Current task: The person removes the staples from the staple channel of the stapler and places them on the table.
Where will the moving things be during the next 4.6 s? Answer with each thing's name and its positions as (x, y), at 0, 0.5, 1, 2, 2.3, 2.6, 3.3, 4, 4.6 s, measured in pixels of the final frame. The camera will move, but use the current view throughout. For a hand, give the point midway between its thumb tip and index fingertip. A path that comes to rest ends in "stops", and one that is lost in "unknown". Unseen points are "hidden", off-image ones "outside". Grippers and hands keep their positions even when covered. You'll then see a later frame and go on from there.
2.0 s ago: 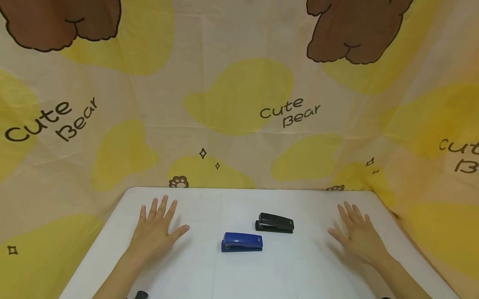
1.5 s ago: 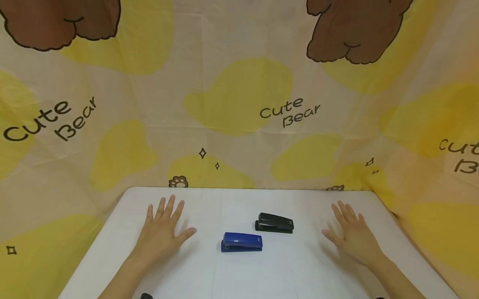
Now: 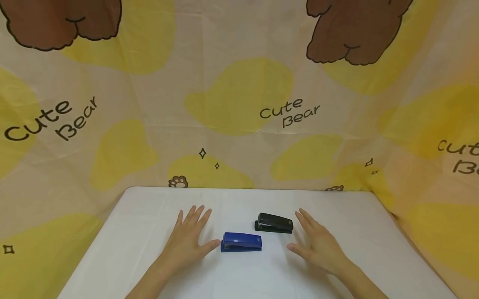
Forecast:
blue stapler: (242, 242) (242, 242) (242, 242) (242, 243) (243, 246) (245, 250) (249, 260) (253, 268) (253, 269)
left hand: (212, 226) (219, 232) (224, 237) (226, 242) (227, 246) (229, 251) (233, 260) (236, 268) (232, 270)
right hand: (290, 229) (276, 235) (261, 245) (256, 246) (257, 250) (259, 255) (264, 265) (268, 273) (267, 272)

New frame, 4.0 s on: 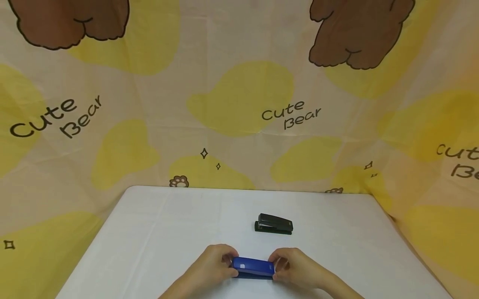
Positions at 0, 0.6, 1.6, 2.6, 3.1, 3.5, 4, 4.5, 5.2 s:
left hand: (236, 267) (233, 269) (230, 274) stops
right hand: (268, 273) (267, 272) (246, 271) (245, 271) (250, 268) (253, 267) (258, 266) (265, 265) (276, 264)

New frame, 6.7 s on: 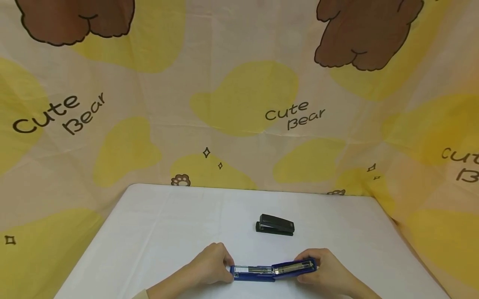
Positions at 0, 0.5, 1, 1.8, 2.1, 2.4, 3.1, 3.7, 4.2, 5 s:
right hand: (294, 273) (297, 277) (298, 263) (277, 256) (265, 266) (255, 274) (248, 279) (245, 275) (242, 272) (240, 270)

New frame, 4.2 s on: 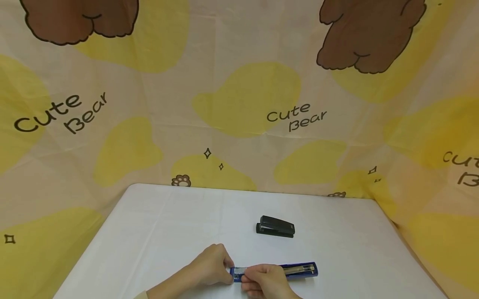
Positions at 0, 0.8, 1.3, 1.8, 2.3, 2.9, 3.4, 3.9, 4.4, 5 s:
silver strip of staples: (241, 271) (240, 270) (250, 269) (267, 259) (286, 252) (314, 243) (329, 242) (331, 250) (332, 254) (332, 254)
right hand: (243, 273) (240, 271) (253, 265) (269, 259) (288, 253) (317, 245) (332, 244) (334, 252) (334, 257) (336, 259)

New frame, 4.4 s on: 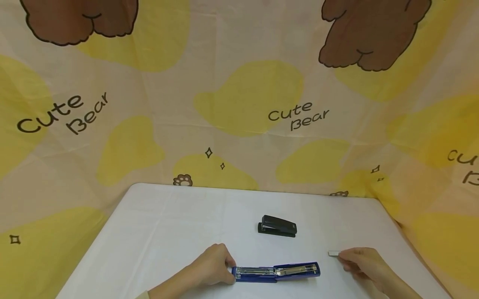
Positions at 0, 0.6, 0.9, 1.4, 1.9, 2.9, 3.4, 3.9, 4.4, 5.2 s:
blue stapler: (274, 272) (274, 273) (274, 273) (274, 273) (274, 273) (272, 272) (263, 268) (251, 263) (241, 256) (225, 246)
left hand: (230, 276) (230, 276) (230, 277) (231, 276) (230, 277) (230, 276) (220, 268) (210, 261) (199, 255) (186, 244)
right hand: (336, 257) (339, 258) (338, 252) (332, 253) (318, 266) (310, 272) (298, 271) (285, 265) (272, 258) (255, 247)

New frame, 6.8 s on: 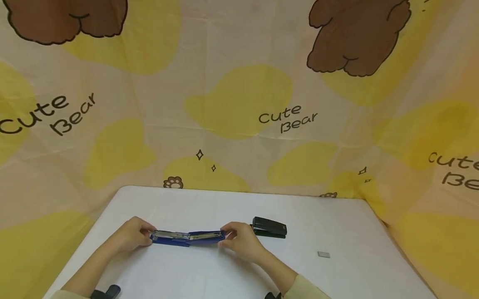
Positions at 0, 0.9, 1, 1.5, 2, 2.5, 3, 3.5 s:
blue stapler: (188, 238) (180, 233) stops
left hand: (149, 237) (140, 233) (139, 229) (163, 211) (198, 205) (229, 210) (246, 212) (255, 220)
right hand: (216, 239) (209, 230) (211, 228) (231, 217) (260, 217) (278, 218) (283, 220) (280, 226)

